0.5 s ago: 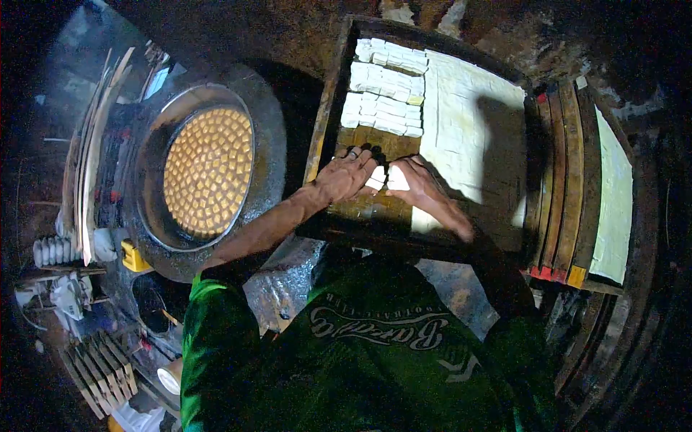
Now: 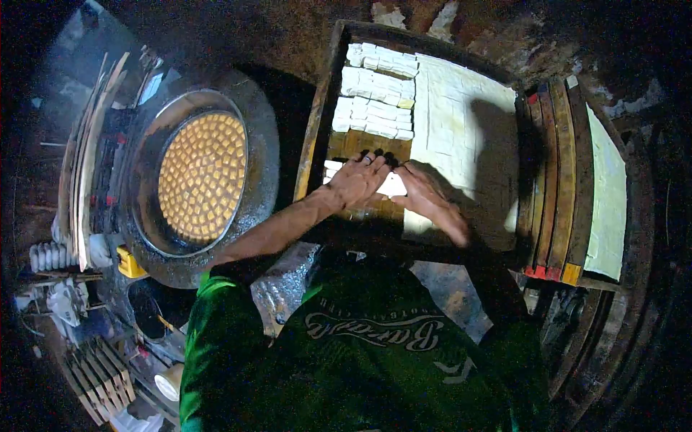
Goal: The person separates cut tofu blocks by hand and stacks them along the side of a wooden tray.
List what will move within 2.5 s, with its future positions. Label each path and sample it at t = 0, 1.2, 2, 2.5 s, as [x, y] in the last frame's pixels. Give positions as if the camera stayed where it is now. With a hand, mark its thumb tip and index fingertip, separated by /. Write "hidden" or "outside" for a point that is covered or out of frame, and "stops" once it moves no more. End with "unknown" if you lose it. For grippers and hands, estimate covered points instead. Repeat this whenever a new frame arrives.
bunch of white tofu blocks: [389, 184] [345, 178] [360, 181] [366, 151]
left hand: [385, 198]/[383, 167] [330, 188]/[337, 156] [340, 198]/[351, 162] [351, 163]/[355, 137]
right hand: [394, 201]/[396, 167] [349, 197]/[353, 157] [368, 203]/[376, 163] [369, 169]/[375, 136]

